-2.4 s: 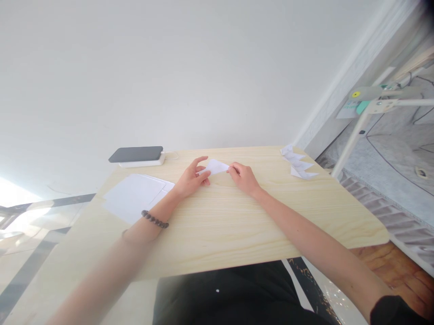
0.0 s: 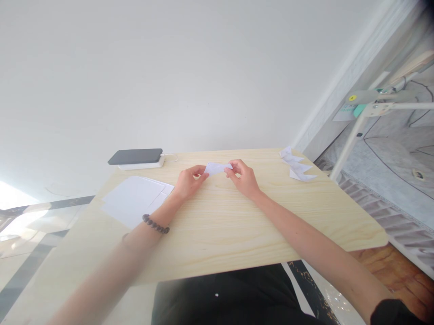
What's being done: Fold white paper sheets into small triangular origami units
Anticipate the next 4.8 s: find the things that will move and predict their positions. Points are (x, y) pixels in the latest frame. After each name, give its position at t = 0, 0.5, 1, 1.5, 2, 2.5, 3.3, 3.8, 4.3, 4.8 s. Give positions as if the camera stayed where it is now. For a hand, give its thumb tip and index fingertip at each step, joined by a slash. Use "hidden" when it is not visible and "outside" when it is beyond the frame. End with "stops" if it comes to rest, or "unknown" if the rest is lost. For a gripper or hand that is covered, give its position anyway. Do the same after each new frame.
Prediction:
folded white origami paper: (216, 169) (214, 171) (214, 172) (215, 176) (212, 189) (211, 184) (214, 182) (217, 179) (216, 179) (210, 186)
left hand: (210, 174)/(210, 169) (208, 173)/(210, 171) (209, 172)/(211, 171) (209, 175)/(211, 173) (214, 178)/(213, 174) (211, 174)/(212, 173) (213, 177)/(215, 173) (216, 179)/(218, 179) stops
right hand: (228, 171)/(227, 168) (224, 177)/(222, 173) (223, 178)/(219, 176) (224, 177)/(221, 176) (221, 181)/(219, 181) (221, 184)/(220, 185) (222, 181)/(220, 183) (225, 177)/(223, 180) stops

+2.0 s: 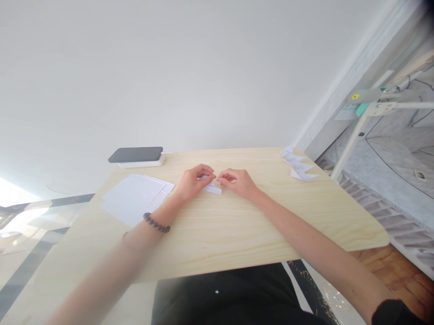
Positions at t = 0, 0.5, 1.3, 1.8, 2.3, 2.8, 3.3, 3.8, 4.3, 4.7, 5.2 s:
folded white origami paper: (212, 188) (211, 183) (214, 181) (217, 178) (217, 178) (210, 185) (210, 188) (208, 193) (211, 196) (210, 196) (208, 191)
left hand: (214, 177)/(214, 173) (211, 172)/(213, 172) (213, 176)/(215, 172) (217, 177)/(219, 178) (214, 176)/(216, 177) (215, 177)/(217, 178) (216, 178)/(218, 182) (216, 179)/(218, 187) (216, 180)/(217, 189) (219, 182)/(218, 187) (216, 179)/(216, 184)
right hand: (222, 180)/(219, 180) (221, 182)/(220, 184) (222, 180)/(220, 182) (225, 176)/(223, 178) (225, 176)/(223, 178) (229, 176)/(222, 177) (226, 182)/(221, 181) (225, 184)/(219, 186) (223, 181)/(221, 184) (223, 180)/(225, 187) (224, 178)/(229, 186)

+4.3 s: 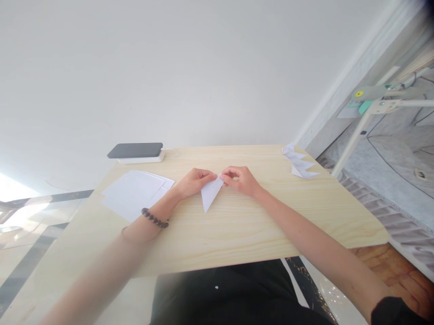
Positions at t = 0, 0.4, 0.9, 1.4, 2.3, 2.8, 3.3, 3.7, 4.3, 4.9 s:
folded white origami paper: (211, 192) (210, 192) (208, 188) (207, 187) (209, 183) (211, 177) (206, 186) (206, 187) (205, 187) (207, 192)
left hand: (217, 177)/(217, 186) (220, 179)/(219, 184) (217, 176)/(216, 180) (215, 173)/(215, 179) (215, 173)/(213, 174) (215, 175)/(214, 174) (214, 175)/(215, 177) (216, 175)/(216, 180) (218, 176)/(218, 180) (218, 180)/(218, 184)
right hand: (223, 178)/(222, 181) (223, 177)/(225, 183) (224, 174)/(229, 183) (222, 177)/(218, 174) (223, 172)/(219, 172) (223, 174)/(220, 177) (223, 174)/(222, 179) (223, 176)/(224, 183) (223, 178)/(224, 185) (224, 182)/(223, 187)

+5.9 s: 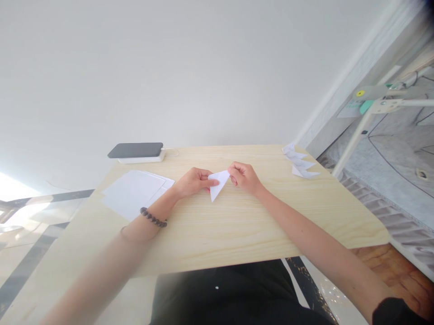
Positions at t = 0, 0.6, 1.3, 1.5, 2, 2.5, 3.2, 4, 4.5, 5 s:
folded white origami paper: (218, 182) (222, 170) (217, 177) (217, 178) (216, 181) (220, 178) (219, 167) (220, 167) (219, 173) (217, 175)
left hand: (218, 183)/(218, 184) (218, 183)/(218, 180) (218, 183)/(218, 176) (218, 187)/(219, 176) (219, 182)/(220, 179) (222, 185)/(221, 168) (218, 180)/(218, 166) (219, 180)/(217, 165) (212, 163)/(217, 174) (215, 164)/(216, 176)
right hand: (229, 169)/(234, 178) (237, 161)/(239, 171) (230, 168)/(232, 177) (227, 171)/(229, 177) (227, 171)/(229, 179) (227, 169)/(232, 176) (225, 176)/(228, 177) (226, 174)/(228, 176) (224, 175)/(229, 178) (219, 177)/(224, 182)

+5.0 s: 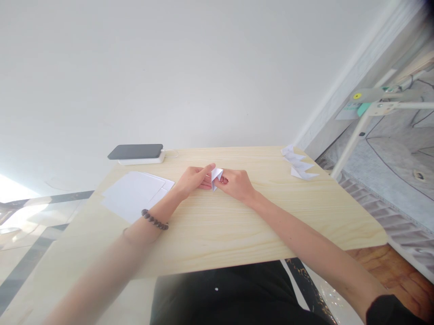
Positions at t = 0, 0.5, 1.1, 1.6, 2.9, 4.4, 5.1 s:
left hand: (214, 166)/(216, 178) (215, 168)/(215, 178) (213, 171)/(213, 178) (212, 172)/(215, 173) (219, 180)/(220, 176) (220, 187)/(219, 185) (221, 187)/(218, 193)

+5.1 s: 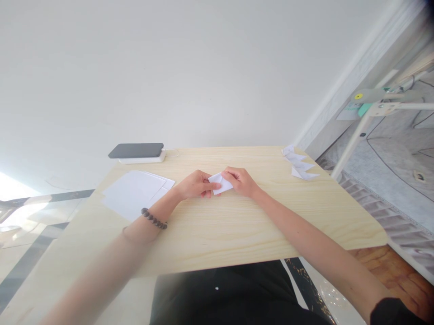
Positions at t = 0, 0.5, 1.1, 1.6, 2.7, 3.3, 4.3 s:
folded white origami paper: (220, 183) (220, 184) (219, 183) (215, 173) (213, 183) (212, 185) (217, 180)
left hand: (222, 187)/(219, 193) (219, 177)/(220, 191) (222, 188)/(219, 192) (217, 174)/(218, 182) (215, 171)/(215, 176) (216, 173)/(216, 175) (217, 186)/(217, 178)

